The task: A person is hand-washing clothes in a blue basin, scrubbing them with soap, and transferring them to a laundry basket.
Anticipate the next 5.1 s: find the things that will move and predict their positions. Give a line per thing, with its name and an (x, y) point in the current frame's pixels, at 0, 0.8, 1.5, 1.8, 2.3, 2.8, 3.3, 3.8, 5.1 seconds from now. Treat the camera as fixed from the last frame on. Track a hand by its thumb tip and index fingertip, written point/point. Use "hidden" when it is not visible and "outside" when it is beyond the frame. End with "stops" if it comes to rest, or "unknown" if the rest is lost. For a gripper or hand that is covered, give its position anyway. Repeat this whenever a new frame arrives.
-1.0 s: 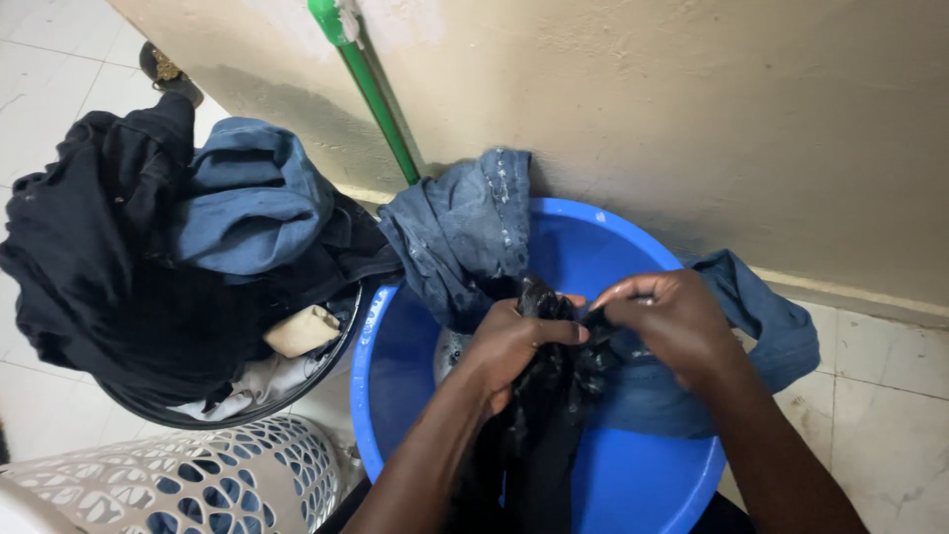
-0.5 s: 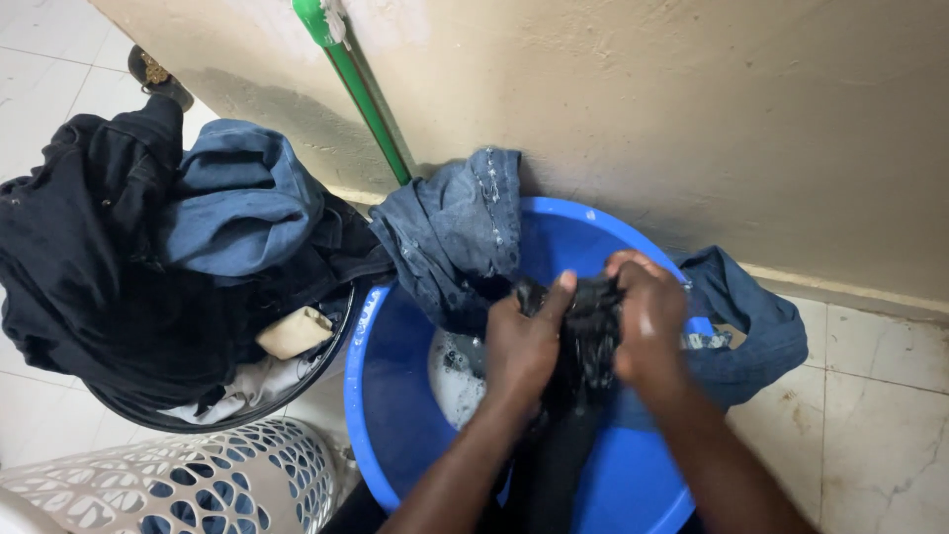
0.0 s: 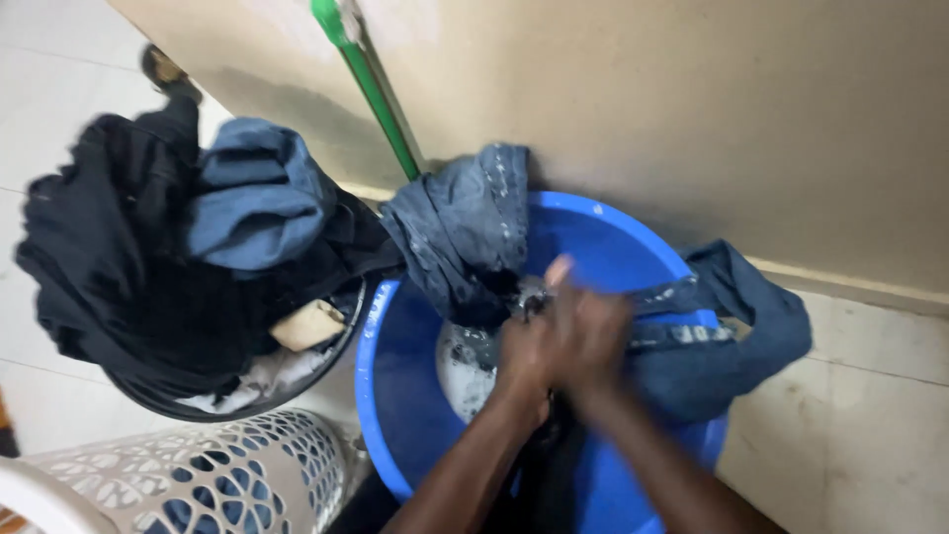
wet black garment: (552, 433) (563, 389) (556, 488) (551, 502) (561, 403) (585, 383) (565, 381) (563, 476) (549, 396)
left hand: (563, 318)/(563, 329) (580, 298)/(571, 315) (574, 309)/(576, 313) (580, 350)/(568, 373) (585, 296)/(580, 323) (553, 308)/(549, 322) (542, 307)/(560, 325) (572, 342)/(585, 351) (529, 332)/(540, 319)
right hand: (565, 283)/(564, 312) (590, 299)/(577, 300) (571, 322)/(577, 363) (575, 336)/(575, 356) (600, 288)/(592, 354) (631, 283)/(635, 291) (593, 321)/(605, 295) (571, 335)/(585, 365) (586, 317)/(596, 305)

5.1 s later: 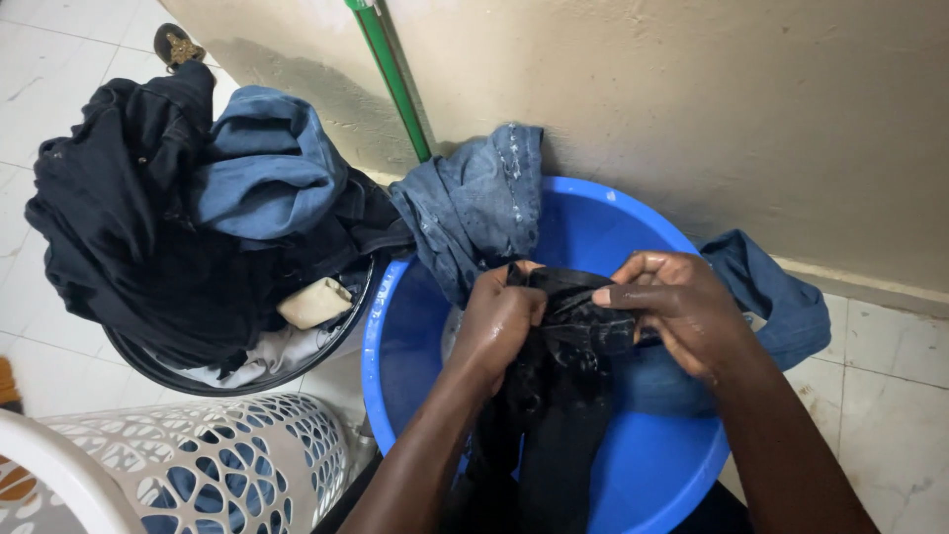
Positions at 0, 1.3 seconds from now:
left hand: (541, 313)/(553, 300) (584, 281)/(588, 291)
right hand: (600, 300)/(610, 288) (600, 240)/(598, 302)

